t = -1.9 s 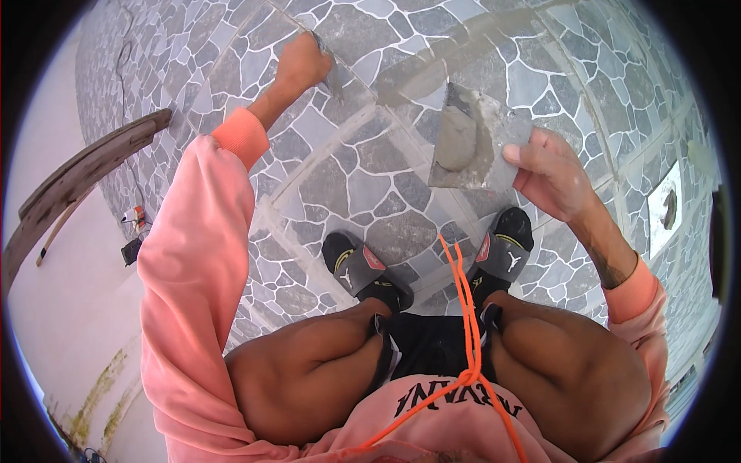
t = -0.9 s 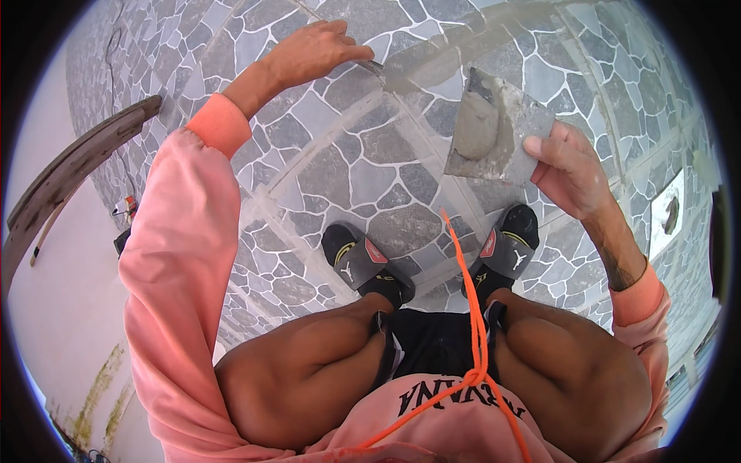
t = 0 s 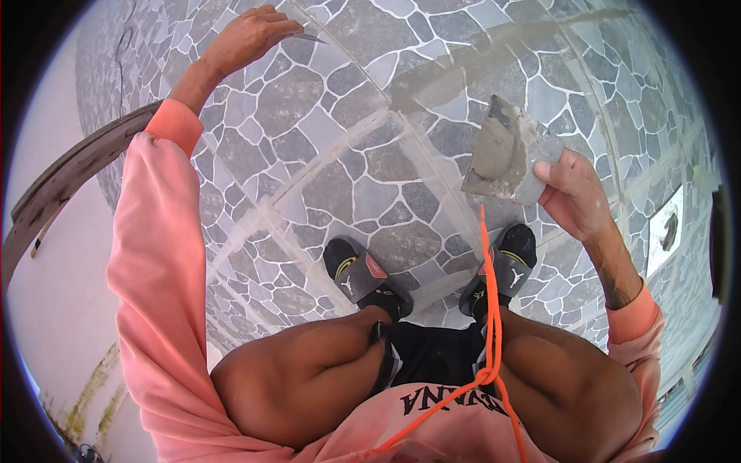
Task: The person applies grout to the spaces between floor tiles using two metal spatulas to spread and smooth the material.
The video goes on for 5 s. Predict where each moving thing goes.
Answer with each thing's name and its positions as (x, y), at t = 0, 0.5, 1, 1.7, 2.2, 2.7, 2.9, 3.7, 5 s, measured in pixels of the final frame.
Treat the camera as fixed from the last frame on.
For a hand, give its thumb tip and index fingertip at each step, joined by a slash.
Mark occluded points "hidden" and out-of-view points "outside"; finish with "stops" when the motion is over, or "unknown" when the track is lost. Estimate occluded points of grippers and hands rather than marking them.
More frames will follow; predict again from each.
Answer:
wide metal spatula loaded with grout: (509, 153) (488, 144) (494, 146) (495, 151) (489, 145) (484, 139) (501, 133) outside outside
dark metal grout spatula: (308, 37) (340, 55) (373, 76) (331, 50) (256, 21) (247, 21) (277, 8) (378, 4) outside
left hand: (285, 35)/(297, 26) outside (347, 62)/(366, 62) (327, 38)/(318, 33) (246, 5)/(232, 9) (242, 6)/(226, 9) outside (384, 14)/(398, 7) (127, 31)/(170, 17)
right hand: (543, 164)/(562, 175) (520, 155)/(540, 165) (525, 152)/(548, 165) (525, 157)/(546, 169) (520, 153)/(538, 165) (514, 149)/(529, 159) (528, 142)/(534, 150) (469, 12)/(459, 15) outside

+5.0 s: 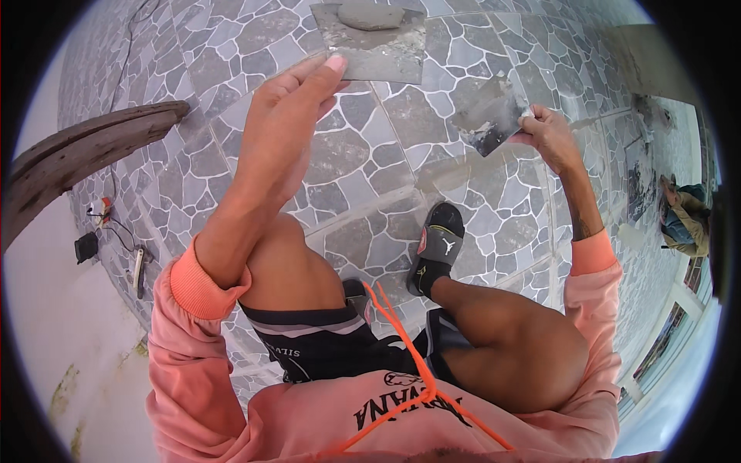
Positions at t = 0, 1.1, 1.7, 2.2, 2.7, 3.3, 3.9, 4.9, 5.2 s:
wide metal spatula loaded with grout: (373, 39) (181, 206) (177, 228) (175, 242) (169, 270) (166, 278) (167, 289) (220, 282) (231, 280)
dark metal grout spatula: (492, 116) (394, 70) (375, 23) (381, 36) (387, 51) (393, 51) (328, 69) (244, 79) (307, 44)
left hand: (336, 62)/(351, 69) (154, 260)/(169, 228) (152, 274)/(166, 245) (153, 289)/(165, 259) (152, 321)/(159, 285) (151, 331)/(157, 293) (153, 344)/(156, 303) unknown
right hand: (520, 115)/(515, 113) (379, 52)/(390, 51) (369, 25)/(363, 18) unknown

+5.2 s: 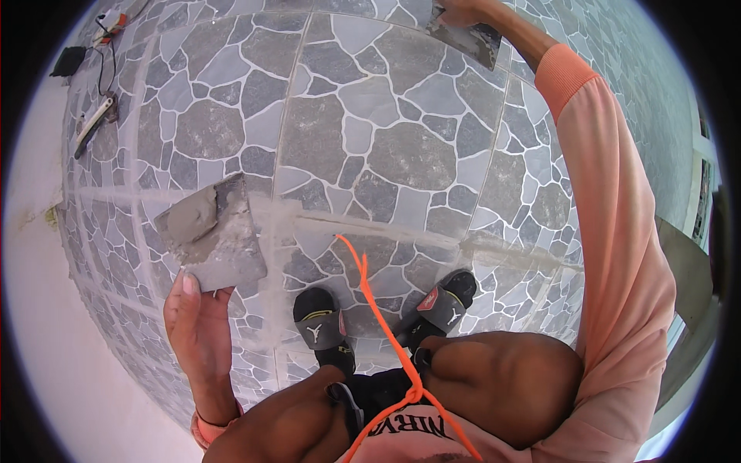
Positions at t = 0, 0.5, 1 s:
dark metal grout spatula: (467, 38) (443, 35) (490, 46)
left hand: (180, 286)/(201, 249) (188, 287)/(206, 250) (197, 286)/(216, 248)
right hand: (443, 18)/(442, 12) (430, 12)/(430, 5) (469, 28)/(472, 19)

